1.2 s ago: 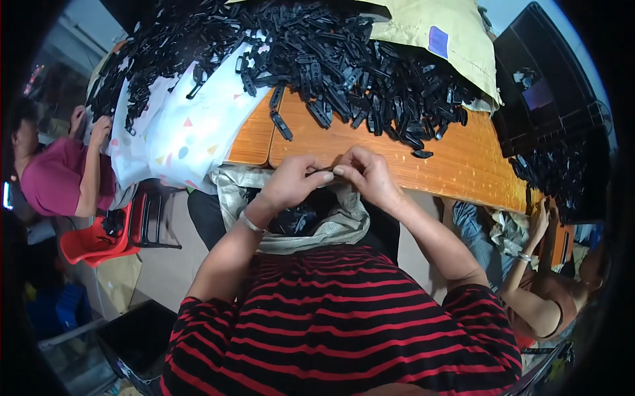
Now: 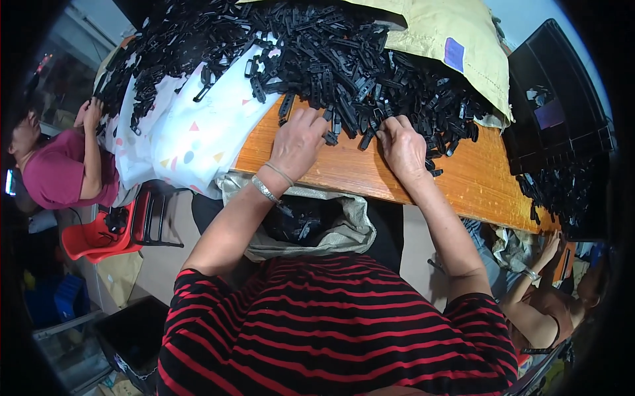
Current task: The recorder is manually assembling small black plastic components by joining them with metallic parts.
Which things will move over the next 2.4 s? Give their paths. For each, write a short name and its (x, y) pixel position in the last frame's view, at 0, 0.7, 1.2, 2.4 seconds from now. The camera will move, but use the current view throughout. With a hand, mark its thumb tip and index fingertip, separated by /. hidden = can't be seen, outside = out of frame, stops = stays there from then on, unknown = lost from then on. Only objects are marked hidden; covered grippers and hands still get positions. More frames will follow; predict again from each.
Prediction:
left hand: (320, 138)/(320, 131) (377, 146)/(376, 135) (388, 142)/(386, 127) (319, 139)/(320, 128)
right hand: (383, 131)/(387, 129) (372, 82)/(369, 82) (373, 77)/(371, 77) (353, 142)/(368, 133)

